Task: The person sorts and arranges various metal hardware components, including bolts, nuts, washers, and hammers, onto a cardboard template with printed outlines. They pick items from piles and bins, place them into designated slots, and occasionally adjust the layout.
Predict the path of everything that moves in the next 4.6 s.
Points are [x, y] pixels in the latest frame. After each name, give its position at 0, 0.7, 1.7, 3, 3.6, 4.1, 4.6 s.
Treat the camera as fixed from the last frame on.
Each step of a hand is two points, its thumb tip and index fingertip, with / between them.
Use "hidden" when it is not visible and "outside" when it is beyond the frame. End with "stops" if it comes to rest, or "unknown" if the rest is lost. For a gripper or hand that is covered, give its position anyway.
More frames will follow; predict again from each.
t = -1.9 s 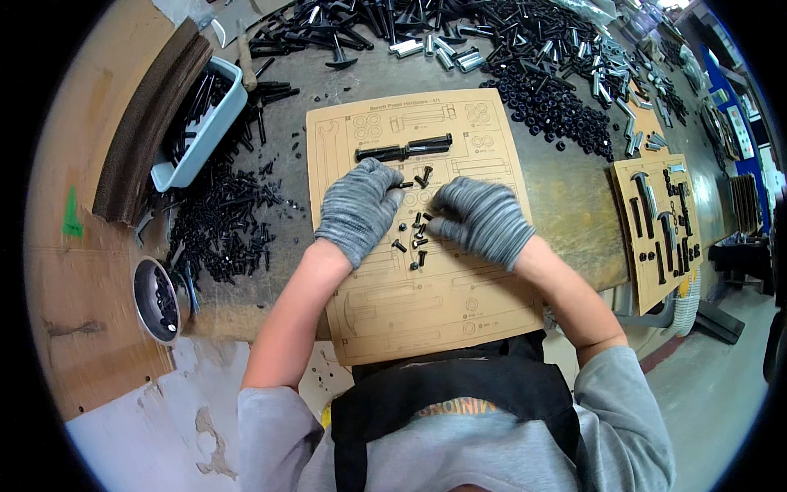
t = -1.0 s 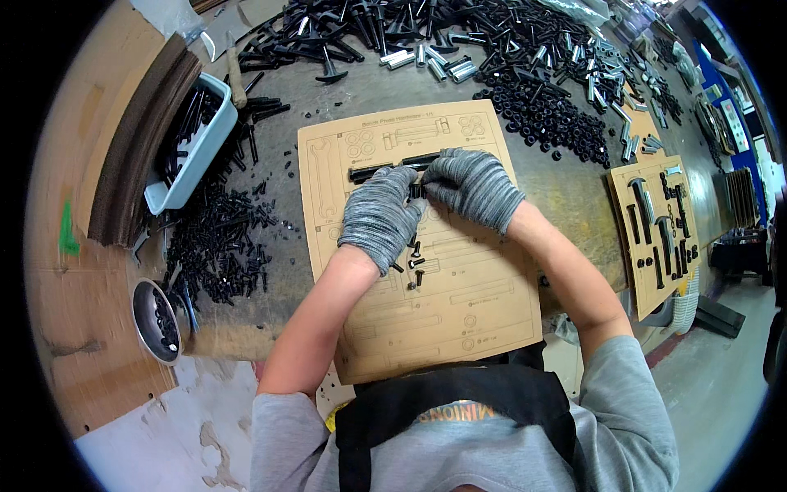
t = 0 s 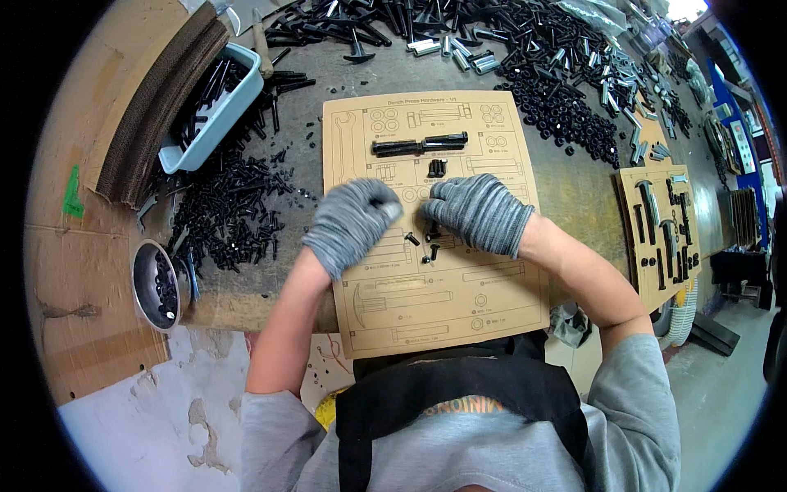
left hand: [397, 208]/[390, 205] [389, 193]/[381, 183] [380, 192]/[369, 181] [390, 191]/[384, 167] [391, 187]/[386, 166] [390, 192]/[376, 162] [187, 216]/[188, 207]
right hand: [445, 218]/[433, 213] [403, 170]/[410, 166] [389, 167]/[394, 159] [410, 176]/[406, 167] [407, 173]/[409, 166] [419, 278]/[422, 250] [319, 202]/[318, 189]

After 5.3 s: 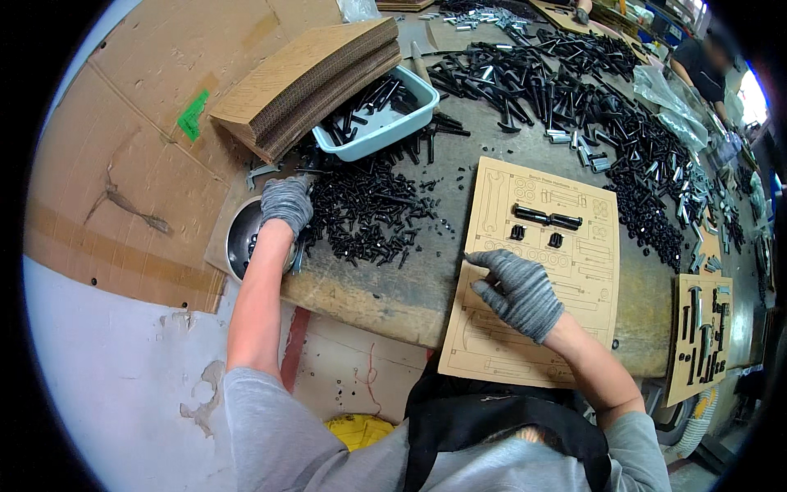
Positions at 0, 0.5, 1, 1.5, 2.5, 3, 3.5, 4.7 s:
steel bowl of black parts: [248, 239] [248, 239] [248, 239] [236, 227] [244, 223] stops
silver wrench: hidden [453, 243] [462, 272] [464, 261] [461, 266] [555, 278] [554, 302] [537, 285]
silver wrench: [301, 247] [301, 247] [297, 244] [293, 239] [449, 300] [529, 305] [524, 293] [543, 287]
left hand: [302, 197]/[302, 186] [408, 222]/[415, 215] [301, 271]/[295, 259] [283, 256]/[280, 241] [450, 276]/[456, 265] [515, 325]/[513, 292] [517, 308]/[513, 285] [519, 296]/[523, 284]
right hand: [477, 285]/[474, 262] [463, 260]/[453, 254] [478, 288]/[470, 290] [487, 275]/[470, 274] [497, 290]/[482, 279] [575, 288]/[566, 278] [565, 298]/[560, 288] [552, 293]/[549, 258]

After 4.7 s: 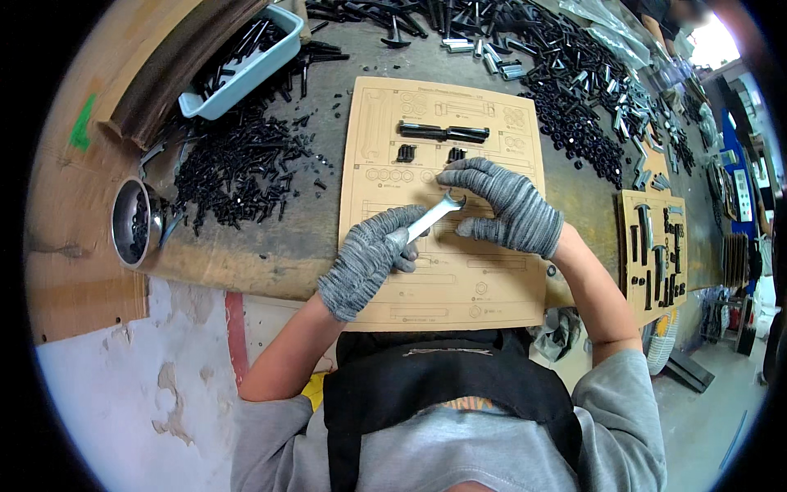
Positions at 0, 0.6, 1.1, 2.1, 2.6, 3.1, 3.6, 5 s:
silver wrench: [430, 218] [402, 133] [373, 124] stops
left hand: [411, 231]/[420, 215] [387, 163]/[391, 141] [381, 163]/[361, 156] [285, 210]/[277, 204] [284, 199]/[273, 197] [317, 164]/[311, 169] [311, 84]/[302, 76] [340, 51]/[347, 38]
right hand: [455, 222]/[443, 181] [418, 107]/[410, 100] [379, 99]/[374, 96] [289, 186]/[286, 180] [366, 162]/[361, 153] [543, 115]/[542, 110] [550, 147]/[550, 145] [546, 140]/[544, 142]

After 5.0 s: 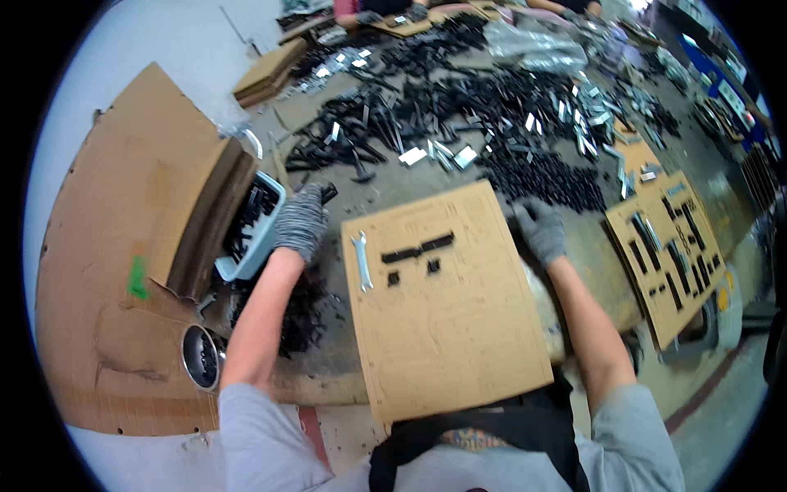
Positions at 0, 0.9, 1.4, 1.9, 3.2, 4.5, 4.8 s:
pair of long black bolts: [322, 197] [450, 332] [481, 252] [488, 250] [481, 253] stops
long black bolt: hidden [441, 340] [449, 331] [449, 331] [485, 276] [493, 268] [493, 268]
long black bolt: hidden [462, 343] [462, 343] [462, 343] [462, 343] [429, 396] [436, 395]
left hand: [320, 206]/[321, 192] [435, 353]/[429, 338] [463, 256]/[456, 248] [476, 260]/[471, 246] [462, 284]/[460, 270] [402, 386]/[403, 372] [417, 408]/[412, 392]
right hand: [517, 206]/[518, 207] [489, 333]/[491, 322] [508, 255]/[507, 244] [507, 254]/[510, 244] [504, 269]/[503, 256] [441, 404]/[435, 391] [462, 400]/[460, 382]

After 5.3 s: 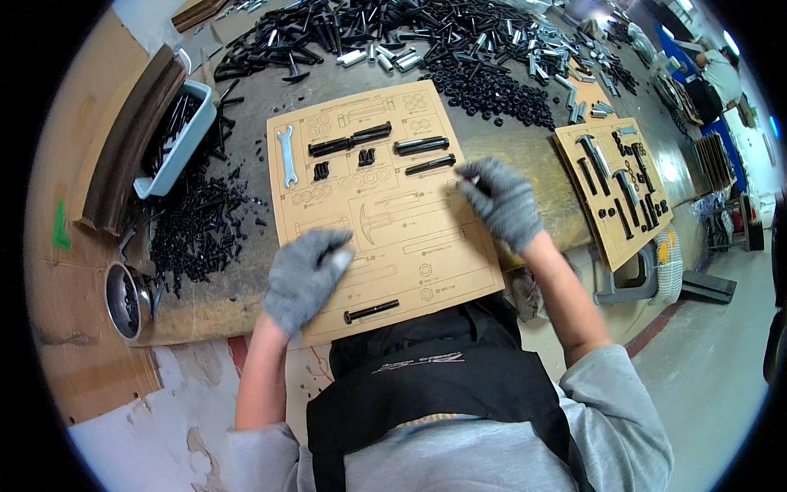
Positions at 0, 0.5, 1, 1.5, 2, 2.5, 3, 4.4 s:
black T-head pin: [294, 70] [294, 70] [294, 70] [294, 70] [294, 70] [294, 70] hidden [381, 223]
left hand: [351, 259]/[346, 240] [410, 179]/[404, 171] [252, 200]/[250, 201] [262, 200]/[259, 200] [259, 207]/[254, 204] [266, 208]/[263, 209] [268, 209]/[267, 211] [351, 218]/[347, 210]
right hand: [456, 190]/[461, 173] [447, 172]/[451, 161] [390, 69]/[396, 69] [391, 63]/[395, 57] [406, 208]/[407, 200] [376, 70]/[378, 67] [298, 64]/[300, 64] [485, 184]/[475, 182]

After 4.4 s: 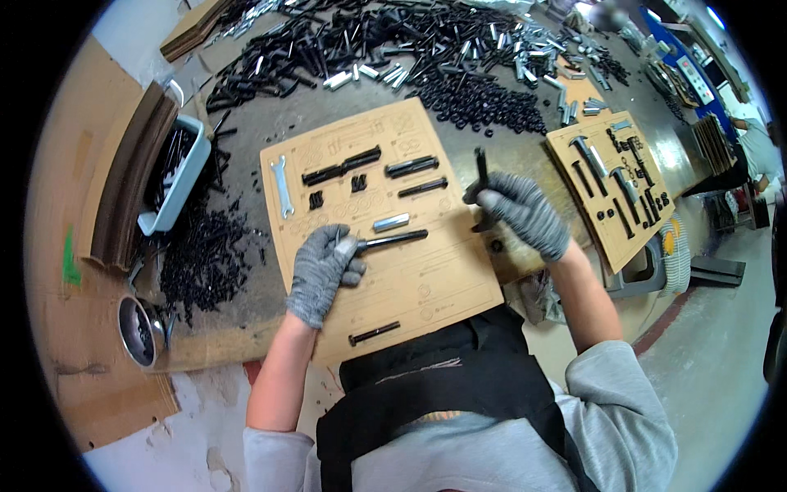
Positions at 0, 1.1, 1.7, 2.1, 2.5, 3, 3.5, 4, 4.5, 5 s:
black T-head pin: [483, 187] [356, 303] [351, 307] stops
long silver sleeve: hidden hidden hidden hidden hidden hidden [426, 128] [338, 285] [333, 291] [333, 291]
black rod: hidden hidden hidden hidden hidden hidden hidden hidden [206, 160] [433, 261]
left hand: [353, 239]/[350, 231] [307, 313]/[313, 296] [332, 291]/[321, 264] [377, 270]/[367, 241] [276, 258]/[274, 251] [264, 272]/[260, 270] [176, 186]/[175, 188] [174, 190]/[164, 188] [186, 150]/[194, 148] [414, 273]/[410, 259]
right hand: [480, 198]/[472, 197] [387, 299]/[383, 287] [423, 236]/[425, 220] [441, 231]/[444, 220] [507, 93]/[508, 89] [513, 75]/[526, 68] [459, 136]/[450, 123] [374, 289]/[368, 273] [372, 243]/[364, 225] [459, 260]/[456, 245]

